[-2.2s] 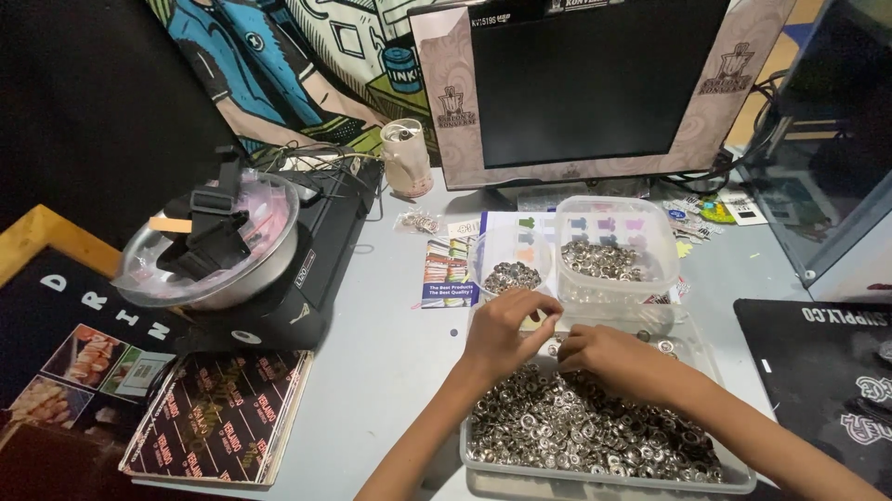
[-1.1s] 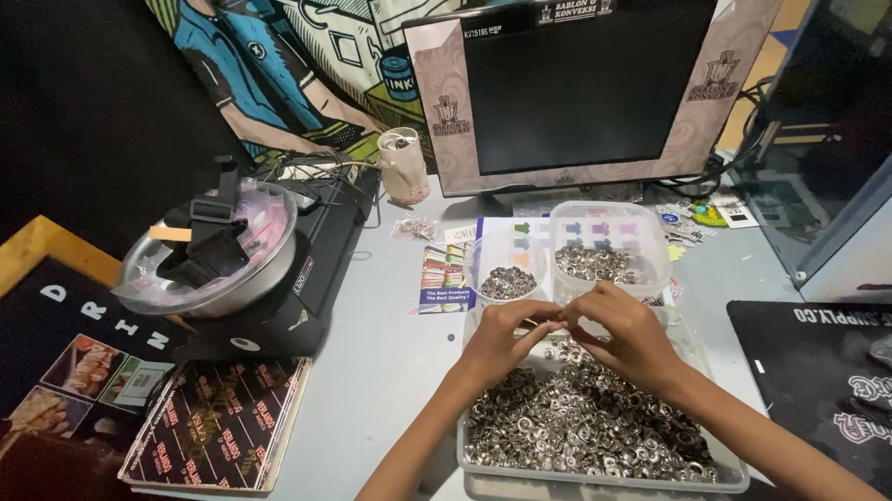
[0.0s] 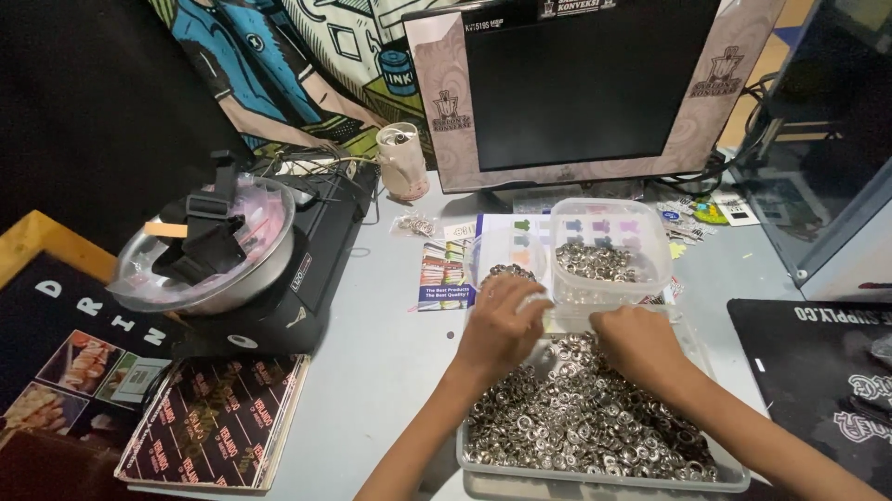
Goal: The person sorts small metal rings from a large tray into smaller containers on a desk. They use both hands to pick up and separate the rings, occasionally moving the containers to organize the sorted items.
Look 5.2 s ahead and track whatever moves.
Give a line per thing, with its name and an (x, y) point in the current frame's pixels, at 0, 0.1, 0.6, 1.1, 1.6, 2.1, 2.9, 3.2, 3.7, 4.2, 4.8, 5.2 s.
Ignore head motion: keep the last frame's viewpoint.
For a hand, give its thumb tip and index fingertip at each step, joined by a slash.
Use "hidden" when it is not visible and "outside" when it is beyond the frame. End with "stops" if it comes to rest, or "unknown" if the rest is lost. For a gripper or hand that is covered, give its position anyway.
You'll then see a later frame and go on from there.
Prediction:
small metal ring: hidden hidden hidden (559, 319) (589, 297) hidden hidden hidden hidden hidden hidden hidden
small metal ring: hidden hidden hidden hidden hidden hidden (564, 341) (563, 319) (572, 302) hidden hidden hidden
left hand: (539, 310)/(549, 309) (549, 328)/(560, 330) (542, 356)/(549, 346) (547, 328)/(554, 320) (542, 357)/(551, 343) (545, 361)/(554, 360) (558, 352)/(560, 346) (555, 331)/(560, 332) (549, 320)/(554, 319) (567, 390)/(564, 364) (549, 376)/(561, 370) (545, 366)/(560, 360)
right hand: (613, 338)/(604, 338) (623, 343)/(620, 347) (590, 366)/(586, 365) (576, 330)/(562, 318) (591, 302)/(588, 294) (621, 280)/(604, 253) (576, 322)/(568, 323) (570, 321)/(563, 321) (578, 304)/(571, 300) (590, 293)/(587, 277) (581, 466)/(548, 448) (595, 354)/(580, 354)

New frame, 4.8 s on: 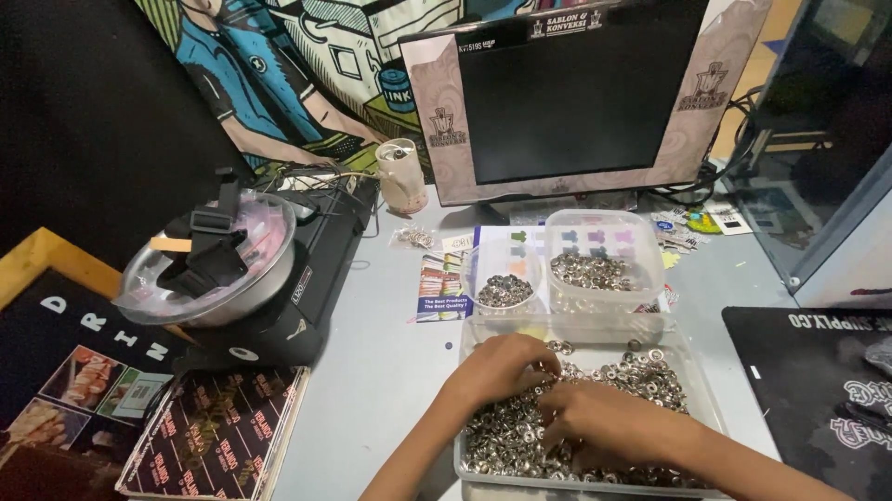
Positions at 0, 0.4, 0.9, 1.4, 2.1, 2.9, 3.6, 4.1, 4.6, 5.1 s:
left hand: (546, 383)/(557, 377) (541, 373)/(556, 367) (535, 378)/(551, 374) (541, 368)/(546, 363) (541, 347)/(540, 340) (536, 351)/(549, 338) (554, 336)/(556, 322) (552, 338)/(558, 328) (494, 302)/(498, 278) (544, 327)/(550, 312)
right hand: (578, 472)/(545, 454) (591, 361)/(576, 361) (590, 377)/(566, 373) (566, 400)/(559, 396) (567, 394)/(560, 383) (578, 401)/(576, 399) (566, 355)/(561, 352) (565, 342)/(557, 343) (565, 385)/(541, 375) (566, 348)/(547, 342)

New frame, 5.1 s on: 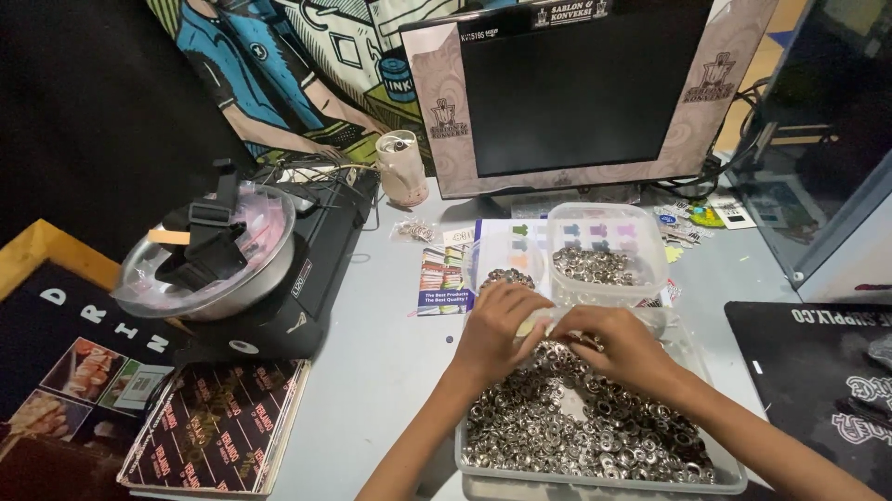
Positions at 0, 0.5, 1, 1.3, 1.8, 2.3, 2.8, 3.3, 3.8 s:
small metal ring: (551, 334) (559, 311) hidden hidden hidden hidden hidden hidden hidden
left hand: (546, 321)/(553, 306) (551, 327)/(563, 309) (537, 366)/(550, 358) (528, 364)/(541, 356) (523, 354)/(547, 351) (539, 371)/(542, 360) (536, 367)/(542, 360) (541, 354)/(546, 349) (551, 323)/(557, 322)
right hand: (569, 343)/(550, 337) (577, 320)/(563, 313) (596, 307)/(588, 289) (575, 417)/(516, 416) (560, 457)/(528, 445) (617, 358)/(594, 357) (576, 396)/(556, 392) (566, 379)/(567, 380) (568, 336)/(563, 323)

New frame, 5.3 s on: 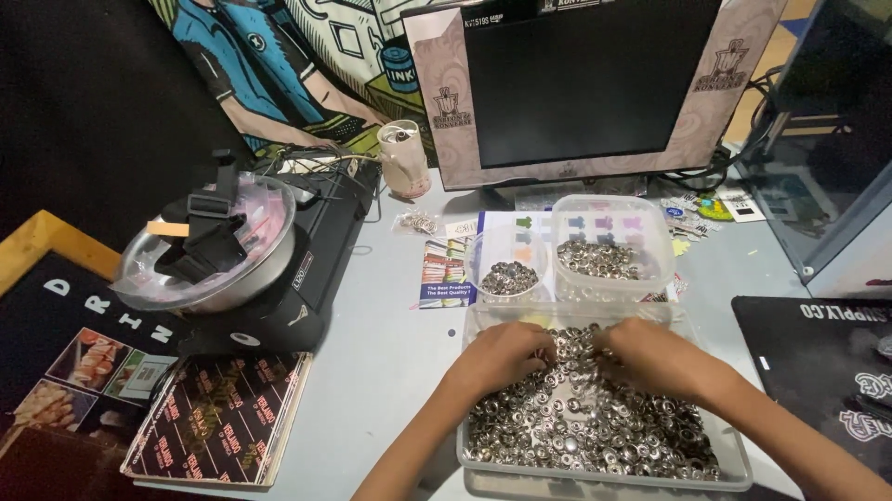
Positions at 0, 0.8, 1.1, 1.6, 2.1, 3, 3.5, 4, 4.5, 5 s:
small metal ring: hidden hidden (565, 335) (612, 267) hidden hidden hidden hidden hidden hidden
right hand: (611, 369)/(604, 364) (594, 365)/(577, 361) (582, 345)/(564, 339) (618, 279)/(611, 262) (613, 342)/(597, 339) (620, 274)/(617, 257) (584, 436)/(552, 430) (570, 420)/(550, 405) (620, 409)/(598, 414) (641, 355)/(613, 339)

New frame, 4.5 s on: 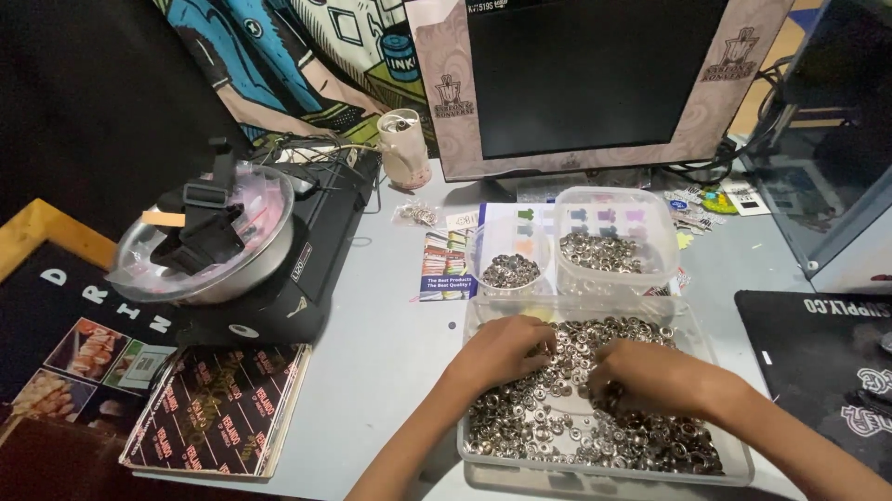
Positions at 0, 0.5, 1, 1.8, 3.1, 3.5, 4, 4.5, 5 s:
left hand: (544, 365)/(547, 355) (548, 355)/(553, 350) (570, 376)/(568, 343) (524, 347)/(536, 339) (548, 372)/(551, 358) (528, 291)/(525, 291) (520, 279)/(512, 278) (558, 332)/(558, 326) (553, 354)/(557, 336)
right hand: (623, 404)/(601, 408) (644, 349)/(616, 332) (587, 378)/(577, 362) (587, 372)/(572, 360) (589, 360)/(577, 349) (586, 364)/(569, 354) (585, 366)/(573, 361) (571, 391)/(567, 387) (592, 360)/(580, 352)

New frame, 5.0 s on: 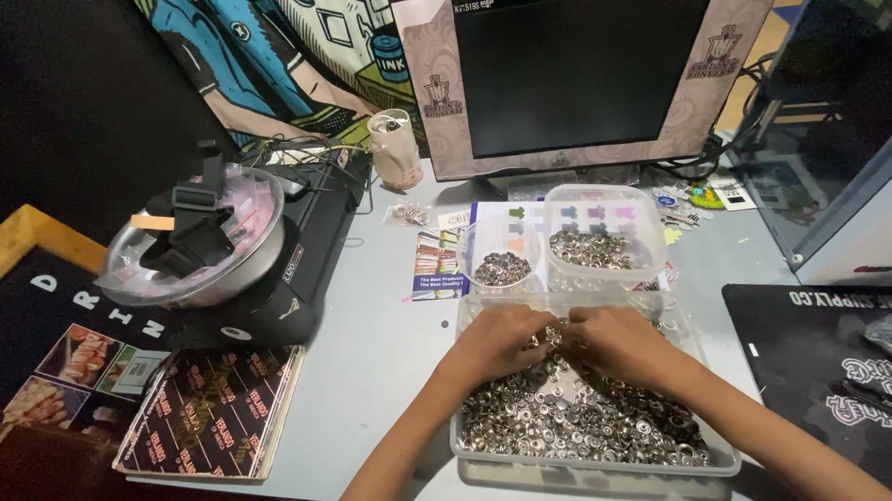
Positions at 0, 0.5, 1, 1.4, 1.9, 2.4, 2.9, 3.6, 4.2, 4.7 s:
small metal ring: hidden hidden hidden hidden hidden hidden hidden hidden (555, 378) (550, 320)
left hand: (544, 351)/(548, 333) (541, 354)/(547, 338) (535, 330)/(552, 309) (551, 326)/(554, 296) (550, 315)/(551, 304) (493, 280)/(493, 273) (513, 285)/(514, 273) (515, 291)/(522, 285) (524, 296)/(531, 292) (550, 313)/(553, 303)
right hand: (583, 356)/(572, 348) (569, 381)/(561, 380) (563, 347)/(541, 321) (558, 320)/(552, 314) (565, 314)/(558, 309) (567, 320)/(554, 307) (561, 430)/(558, 407) (562, 405)/(553, 392) (565, 383)/(550, 380) (559, 330)/(549, 324)

